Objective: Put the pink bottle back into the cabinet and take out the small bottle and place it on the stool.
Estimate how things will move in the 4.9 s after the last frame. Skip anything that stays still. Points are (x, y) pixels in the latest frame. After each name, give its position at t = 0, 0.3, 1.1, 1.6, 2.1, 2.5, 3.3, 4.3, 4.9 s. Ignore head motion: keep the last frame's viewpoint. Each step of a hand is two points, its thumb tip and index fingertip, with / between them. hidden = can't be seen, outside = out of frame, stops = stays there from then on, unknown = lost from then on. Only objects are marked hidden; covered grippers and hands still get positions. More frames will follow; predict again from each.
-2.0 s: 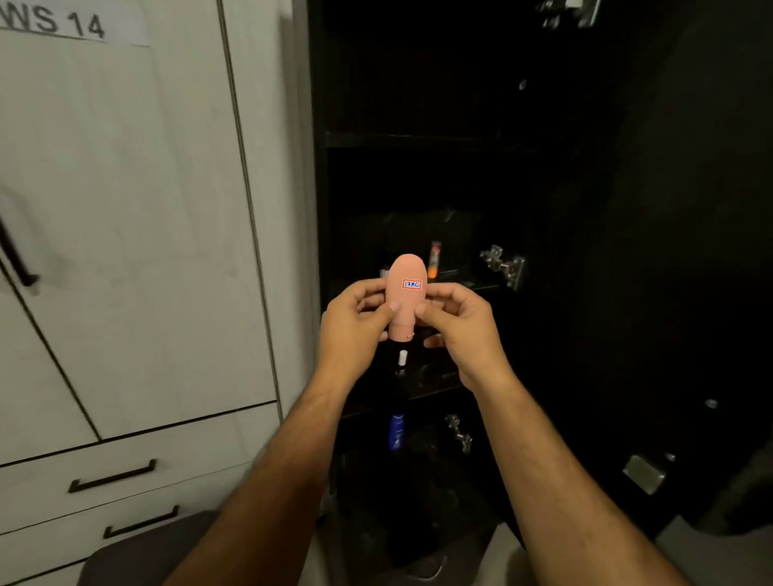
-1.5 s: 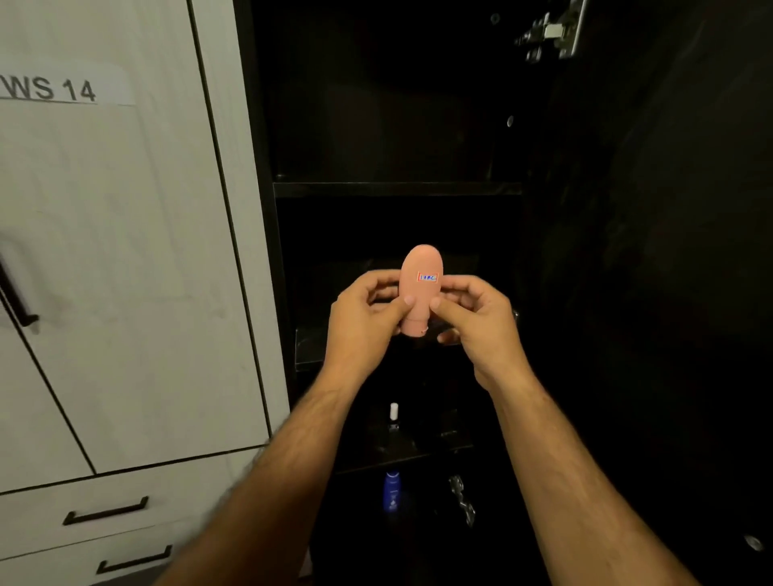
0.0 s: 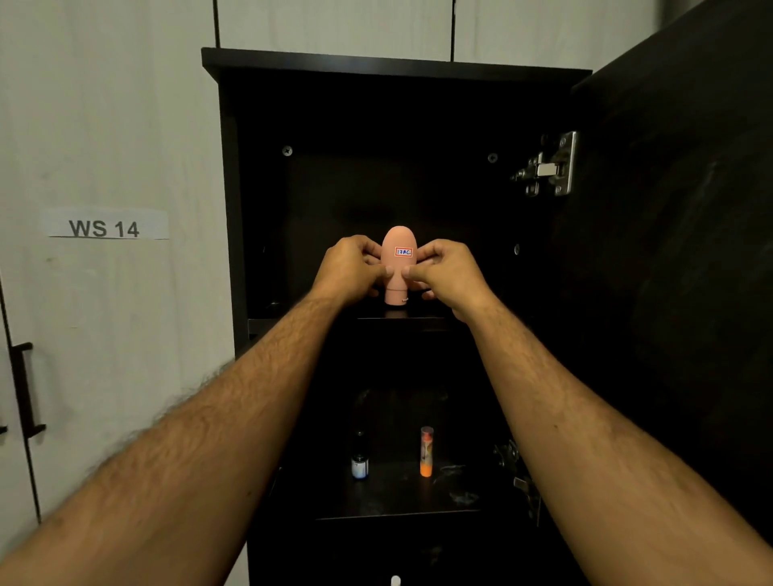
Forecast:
small dark bottle with black cap: (360, 459) (360, 459) (360, 459) (360, 459) (360, 459) (360, 454) (360, 458) outside outside
orange lip balm tube: (426, 452) (426, 452) (426, 452) (426, 452) (426, 452) (425, 452) (425, 461) outside outside
left hand: (392, 269)/(387, 254) (390, 271)/(385, 258) (373, 258)/(360, 239) (379, 372)/(381, 357) (345, 462)/(337, 435) (368, 467)/(352, 434) (370, 474)/(364, 458) outside outside
right hand: (399, 271)/(410, 258) (398, 276)/(408, 262) (424, 241)/(427, 240) (413, 352)/(410, 349) (440, 458)/(441, 450) (417, 460)/(427, 439) (420, 477)/(424, 476) outside outside

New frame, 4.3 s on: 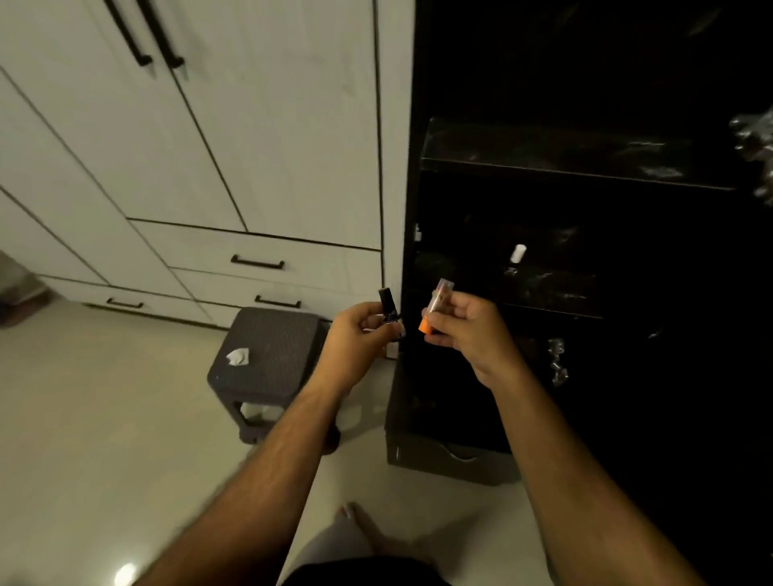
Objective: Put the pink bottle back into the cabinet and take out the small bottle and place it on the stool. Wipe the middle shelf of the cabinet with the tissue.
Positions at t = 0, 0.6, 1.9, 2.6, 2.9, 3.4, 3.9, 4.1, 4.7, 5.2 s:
small dark bottle with black cap: (391, 314) (238, 322) (271, 350) stops
orange lip balm tube: (436, 307) (283, 317) (286, 342) stops
white crumpled tissue: (238, 356) (238, 356) (238, 356) (238, 356) (238, 356) (242, 358) (241, 332) (251, 326) (355, 312) (479, 258)
left hand: (399, 327)/(399, 313) (244, 331)/(243, 327) (270, 352)/(268, 351) (271, 352)/(266, 352) (249, 344)/(252, 342) (228, 356)/(231, 353) (227, 330)/(232, 332) (238, 322)/(245, 326) (349, 304)/(350, 300) (450, 231)/(458, 219)
right hand: (427, 314)/(424, 297) (280, 326)/(272, 313) (281, 342)/(288, 337) (283, 345)/(292, 336) (281, 338)/(285, 333) (245, 350)/(245, 342) (240, 325)/(242, 330) (249, 329)/(252, 318) (351, 309)/(350, 308) (479, 261)/(481, 255)

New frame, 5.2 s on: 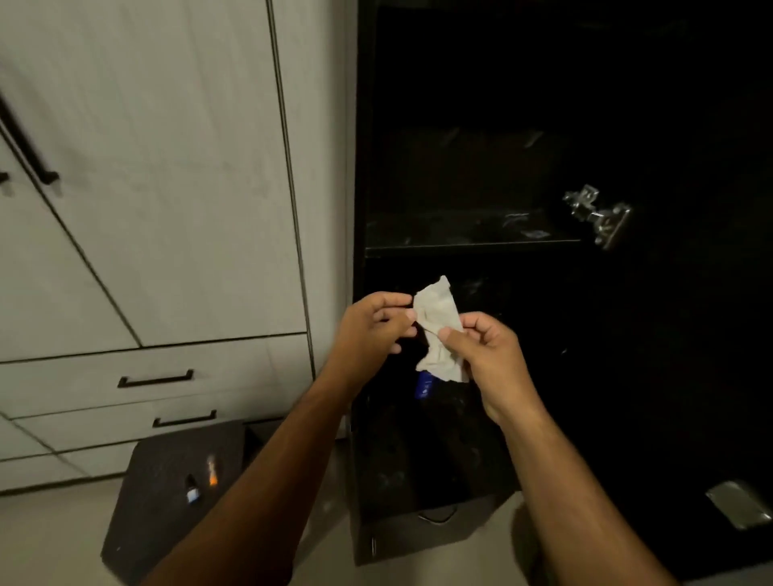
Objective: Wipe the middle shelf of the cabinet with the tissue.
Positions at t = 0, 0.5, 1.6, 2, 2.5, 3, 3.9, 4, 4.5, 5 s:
white crumpled tissue: (440, 329) (546, 232) (521, 203) (522, 204) (527, 202) (529, 203) (529, 200) (529, 200) (487, 204) (475, 201)
left hand: (410, 312)/(413, 300) (464, 231)/(465, 216) (473, 221)/(472, 212) (468, 217)/(472, 209) (458, 214)/(469, 204) (454, 213)/(467, 202) (458, 214)/(469, 203) (458, 214)/(469, 204) (452, 202)/(464, 192) (442, 211)/(455, 199)
right hand: (441, 331)/(439, 326) (555, 228)/(554, 231) (506, 209)/(529, 215) (507, 208)/(530, 215) (496, 199)/(532, 209) (497, 194)/(535, 221) (508, 186)/(528, 199) (508, 200)/(525, 207) (516, 176)/(485, 215) (480, 194)/(474, 212)

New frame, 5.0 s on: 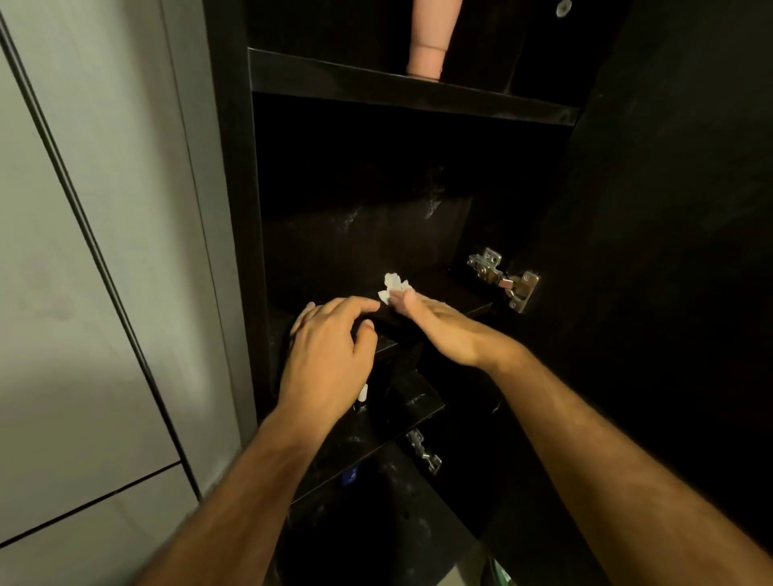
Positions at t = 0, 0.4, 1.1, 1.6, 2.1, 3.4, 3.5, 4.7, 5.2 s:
white crumpled tissue: (394, 288) (395, 293) (415, 282) (389, 308) (372, 324) (329, 338) (383, 308) (313, 310) (273, 321)
left hand: (365, 316)/(376, 296) (388, 343)/(359, 296) (402, 387)/(343, 308) (393, 417)/(347, 342) (284, 321)/(211, 242) (267, 331)/(206, 227) (265, 320)/(199, 209) (257, 314)/(200, 212) (250, 307)/(201, 213)
right hand: (404, 286)/(387, 291) (404, 300)/(391, 297) (396, 298)/(394, 284) (392, 348)/(366, 313) (387, 378)/(354, 330) (340, 385)/(325, 340) (374, 337)/(370, 312) (283, 340)/(294, 316) (271, 392)/(232, 334)

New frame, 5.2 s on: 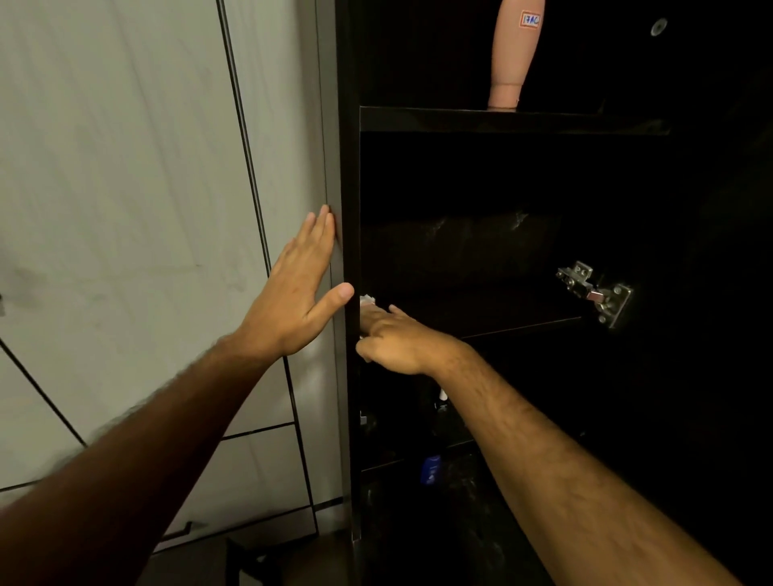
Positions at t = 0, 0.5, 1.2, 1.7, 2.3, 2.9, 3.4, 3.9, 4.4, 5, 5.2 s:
white crumpled tissue: (367, 301) (359, 321) (368, 339) (395, 335) (411, 335) (445, 328) (494, 316) (414, 267) (361, 191) (363, 260) (360, 303)
left hand: (349, 278)/(327, 213) (348, 279)/(325, 218) (344, 281)/(322, 231) (342, 283)/(322, 238) (342, 285)/(322, 238) (345, 284)/(327, 240) (344, 285)/(323, 241) (338, 253)/(318, 203) (325, 158)/(311, 88) (333, 167)/(325, 107) (331, 164)/(326, 104)
right hand: (359, 353)/(338, 308) (362, 317)/(352, 309) (367, 357)/(358, 332) (392, 353)/(389, 329) (413, 351)/(400, 321) (468, 339)/(438, 306) (508, 329)/(491, 310) (424, 264)/(408, 251) (377, 179)/(339, 159) (362, 272)/(352, 246) (328, 336)/(347, 293)

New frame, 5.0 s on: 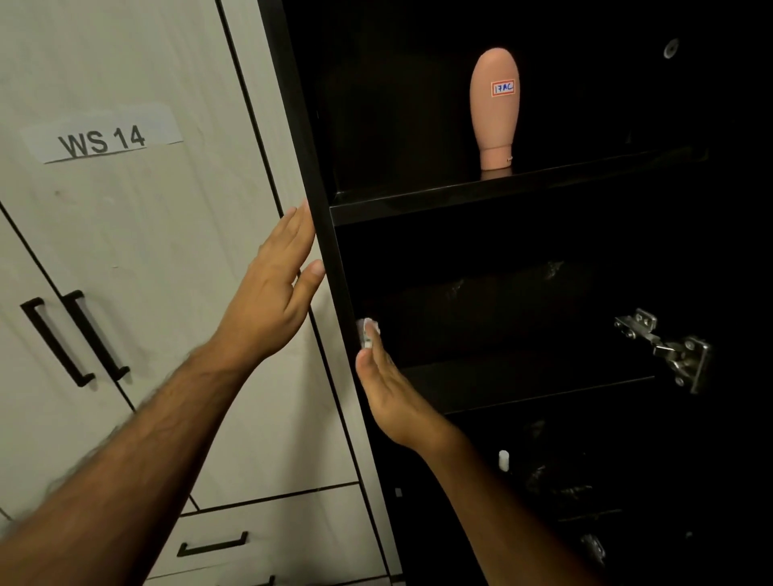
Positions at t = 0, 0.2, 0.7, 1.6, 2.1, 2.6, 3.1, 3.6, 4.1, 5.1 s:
white crumpled tissue: (368, 332) (375, 372) (428, 412) (397, 370) (381, 349) (391, 363) (392, 242) (411, 316) (431, 309) (463, 318)
left hand: (322, 256)/(317, 205) (321, 254)/(317, 204) (318, 260)/(304, 204) (334, 280)/(299, 217) (367, 293)/(304, 215) (364, 297)/(327, 223) (366, 258)/(315, 188) (376, 242)/(322, 175) (373, 235)/(314, 170) (410, 215)/(359, 141)
right hand: (357, 348)/(365, 316) (331, 410)/(371, 359) (420, 388)/(420, 389) (375, 259)/(372, 268) (378, 335)/(385, 338) (401, 353)/(401, 359) (406, 220)/(408, 224) (418, 301)/(422, 306) (440, 300)/(442, 305) (475, 302)/(474, 310)

